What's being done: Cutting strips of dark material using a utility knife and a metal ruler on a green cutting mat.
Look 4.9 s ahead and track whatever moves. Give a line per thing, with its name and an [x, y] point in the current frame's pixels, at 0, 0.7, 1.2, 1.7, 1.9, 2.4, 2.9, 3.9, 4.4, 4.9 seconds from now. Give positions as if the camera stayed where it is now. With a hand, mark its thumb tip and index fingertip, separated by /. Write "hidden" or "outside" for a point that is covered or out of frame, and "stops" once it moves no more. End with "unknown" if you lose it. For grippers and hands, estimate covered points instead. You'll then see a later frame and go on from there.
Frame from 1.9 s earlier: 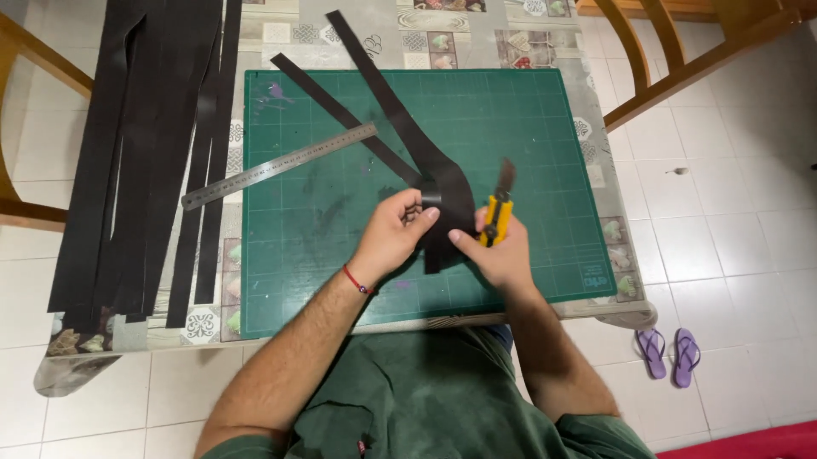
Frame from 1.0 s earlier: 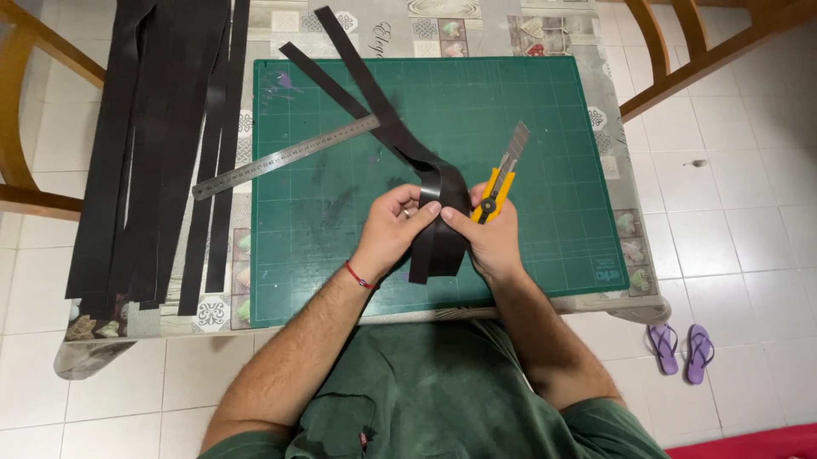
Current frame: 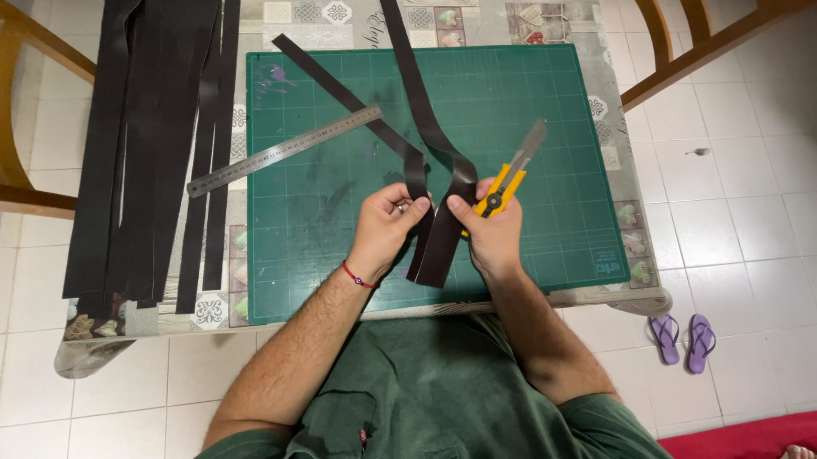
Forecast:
yellow utility knife: [506, 185] [513, 184] [509, 187] [674, 186] [790, 205] [573, 168] [532, 156] [436, 217] [434, 212] [458, 192]
metal ruler: [285, 150] [285, 150] [285, 150] [294, 173] [300, 174] [372, 197] [372, 197] [372, 197] [371, 187] [366, 178]
narrow black strip with white back: [397, 143] [394, 140] [392, 142] [511, 161] [604, 154] [471, 232] [344, 179] [181, 155] stops
wider black strip: [426, 125] [433, 124] [439, 114] stops
left hand: [430, 195]/[429, 196] [418, 194]/[417, 189] [444, 233]/[442, 209] [377, 180]/[339, 148] [384, 189]/[347, 146] [462, 274]/[461, 148] [317, 219]/[325, 183] [493, 250]/[476, 250] unknown
right hand: [451, 197]/[477, 196] [446, 202]/[481, 191] [482, 191]/[466, 199] [597, 179]/[626, 190] [713, 183]/[732, 196] [505, 237]/[536, 222] [482, 199]/[509, 188] [427, 232]/[439, 218] [444, 226]/[444, 216] [442, 217]/[466, 200]

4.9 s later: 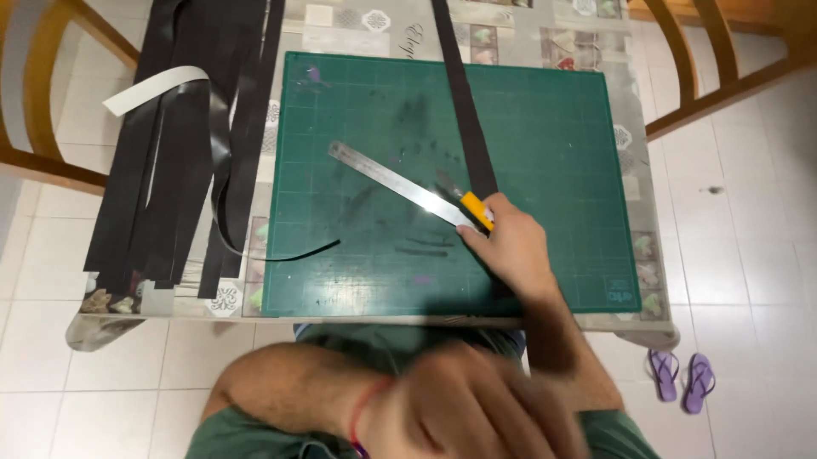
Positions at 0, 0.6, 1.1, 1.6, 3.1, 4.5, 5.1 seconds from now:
yellow utility knife: [476, 209] [498, 218] [563, 270] [542, 235] [483, 228] [516, 237] [518, 236]
metal ruler: [406, 187] [438, 196] [499, 251] [471, 188] [387, 198] [408, 202] [412, 204]
narrow black strip with white back: [220, 147] [205, 141] [176, 138] [168, 152] stops
wider black strip: [468, 125] [457, 134] [439, 200] [440, 206] [471, 231] [485, 236] [483, 234]
left hand: [452, 349]/[505, 405] [224, 259]/[214, 207] [181, 218]/[178, 179] [404, 209]/[377, 166] [337, 172]/[341, 173] [328, 170]/[337, 167] [339, 168]/[333, 175]
right hand: [458, 232]/[484, 218] [490, 239]/[491, 213] [557, 292]/[548, 267] [534, 260]/[542, 232] [478, 244]/[486, 223] [499, 257]/[514, 246] [499, 257]/[513, 246]

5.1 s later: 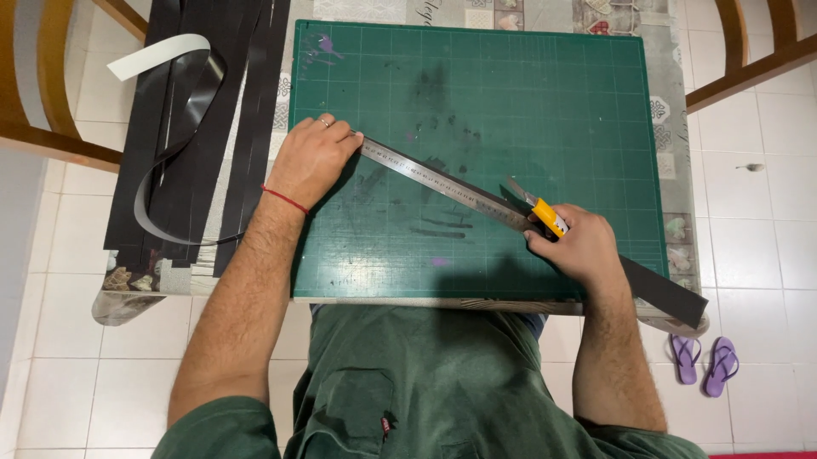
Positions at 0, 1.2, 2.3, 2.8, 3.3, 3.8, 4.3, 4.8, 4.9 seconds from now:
yellow utility knife: [545, 214] [494, 185] [386, 100] [383, 102] [393, 110] [432, 150] [471, 189] [512, 228] [519, 236]
metal ruler: [437, 181] [425, 160] [424, 165] [423, 166] [423, 163] stops
wider black strip: [508, 212] [472, 194] stops
left hand: [357, 140]/[351, 148] [424, 167]/[359, 112] [439, 182]/[363, 105] [436, 180]/[363, 104] [437, 180]/[365, 104] stops
right hand: [524, 236]/[539, 224] [490, 203]/[490, 168] [396, 113]/[382, 91] [396, 116]/[381, 97] [407, 125]/[392, 111] [445, 161]/[428, 144] [488, 203]/[468, 179] [531, 250]/[510, 218] [539, 256]/[518, 224]

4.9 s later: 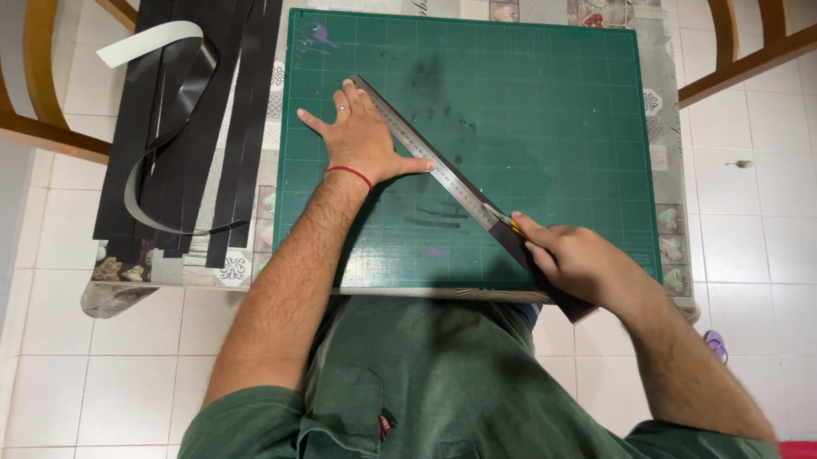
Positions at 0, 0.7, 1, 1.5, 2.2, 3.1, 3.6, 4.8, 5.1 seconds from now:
yellow utility knife: [516, 227] [542, 227] [469, 127] [382, 84] [398, 105] [507, 223] [521, 238] [517, 148] [502, 152]
metal ruler: [424, 152] [423, 153] [422, 152] [420, 154] [419, 151] [423, 150] [421, 149] [378, 89] [380, 85]
left hand: [439, 170]/[358, 93] [435, 171]/[359, 91] [441, 178]/[379, 111] [453, 197]/[382, 115] [452, 194]/[382, 114] [456, 191]/[381, 115] [457, 195]/[381, 116] [411, 128]/[379, 83] [438, 172]/[416, 112]
right hand: [535, 247]/[514, 215] [562, 249]/[536, 214] [488, 151]/[465, 108] [394, 101]/[380, 74] [410, 124]/[392, 103] [530, 245]/[510, 221] [545, 274]/[519, 241] [536, 154]/[506, 157] [510, 167]/[490, 157]

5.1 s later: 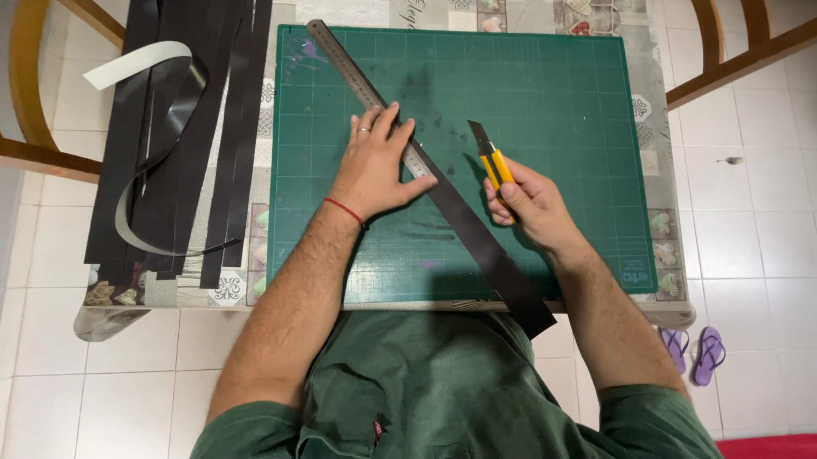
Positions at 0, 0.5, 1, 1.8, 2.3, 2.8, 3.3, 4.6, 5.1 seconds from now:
yellow utility knife: [495, 166] [480, 171] [479, 172] [529, 144] [541, 265] [508, 238] stops
metal ruler: [371, 101] [358, 103] [344, 82] [386, 162] [445, 216] [459, 184] [460, 195] stops
wider black strip: [448, 200] [448, 200] [450, 204] [419, 134] [419, 134] [413, 126] [408, 125] [390, 128] [390, 128]
left hand: [433, 185]/[409, 126] [415, 173]/[396, 162] [398, 147]/[405, 136] [346, 185]/[356, 194] [392, 170]/[394, 171] [376, 105]/[386, 102] [384, 103]/[372, 92] [335, 12]/[360, 58] [371, 97]/[375, 100]
right hand: [504, 181]/[483, 170] [453, 215]/[478, 152] [456, 215]/[477, 157] [491, 146]/[519, 146] [511, 287]/[519, 260] [504, 244]/[498, 217] [501, 247]/[496, 221] [505, 245]/[492, 227] [503, 249]/[490, 228]

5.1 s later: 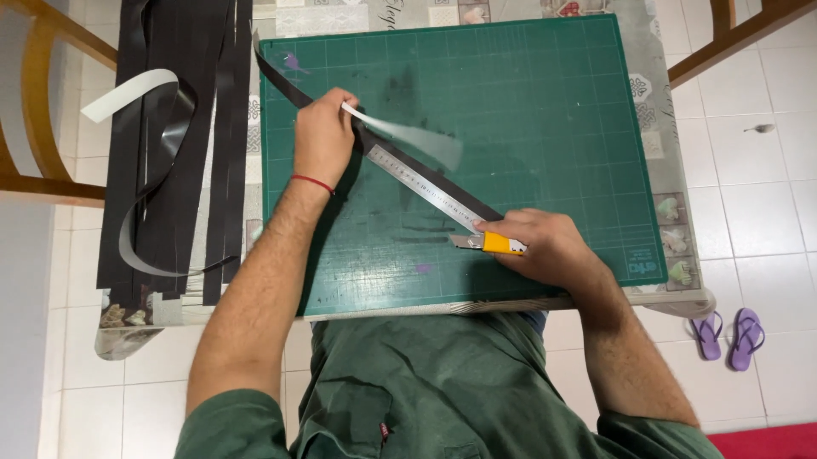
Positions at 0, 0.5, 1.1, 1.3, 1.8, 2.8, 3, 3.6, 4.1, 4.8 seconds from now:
yellow utility knife: [498, 242] [499, 243] [508, 245] [508, 245] [508, 244] [532, 259] [534, 261] [578, 239] [479, 188] [391, 122]
metal ruler: [443, 201] [440, 203] [447, 204] [448, 202] [450, 203] [452, 206] [451, 206] [449, 207] [423, 191] [422, 192]
wider black strip: [365, 138] [362, 137] [368, 142] [368, 142] [371, 142] [377, 132] [377, 132] [375, 130] [378, 115] [365, 104]
left hand: [350, 106]/[354, 108] [333, 99]/[341, 97] [334, 100]/[341, 97] [333, 102]/[341, 97] [362, 124]/[328, 89] [393, 162]/[387, 156] [394, 160]/[388, 155] [427, 186]/[383, 146] [422, 190]/[379, 131] [434, 215]/[371, 132]
right hand: [495, 249]/[479, 229] [498, 247]/[478, 227] [512, 253]/[486, 229] [511, 254]/[488, 228] [511, 254]/[487, 226] [517, 275]/[536, 247] [518, 274]/[536, 248] [561, 250]/[576, 230] [477, 202]/[473, 166] [399, 137]/[387, 115]

